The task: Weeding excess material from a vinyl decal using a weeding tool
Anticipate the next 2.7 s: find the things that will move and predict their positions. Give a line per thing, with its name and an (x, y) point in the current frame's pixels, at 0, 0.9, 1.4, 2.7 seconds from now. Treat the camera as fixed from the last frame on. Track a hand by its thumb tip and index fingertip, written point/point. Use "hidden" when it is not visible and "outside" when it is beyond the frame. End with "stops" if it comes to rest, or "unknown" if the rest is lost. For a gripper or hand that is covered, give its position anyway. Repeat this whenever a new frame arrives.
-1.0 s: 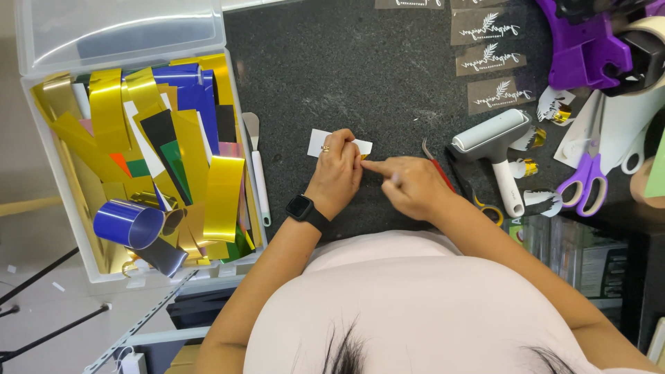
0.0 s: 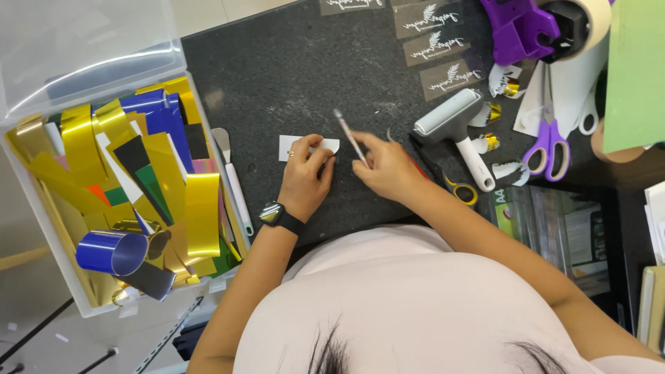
white vinyl decal piece: (309, 149) (316, 165) stops
pink patterned weeding pen: (352, 139) (340, 121) stops
grey and yellow scissors: (448, 181) (445, 185) (405, 217) (392, 215)
left hand: (331, 158)/(329, 156) (338, 183)/(335, 182) (339, 183)/(338, 183) (338, 184)/(335, 188)
right hand: (357, 166)/(348, 138) (456, 210)/(454, 181) (423, 233)/(413, 226) (404, 225)/(394, 227)

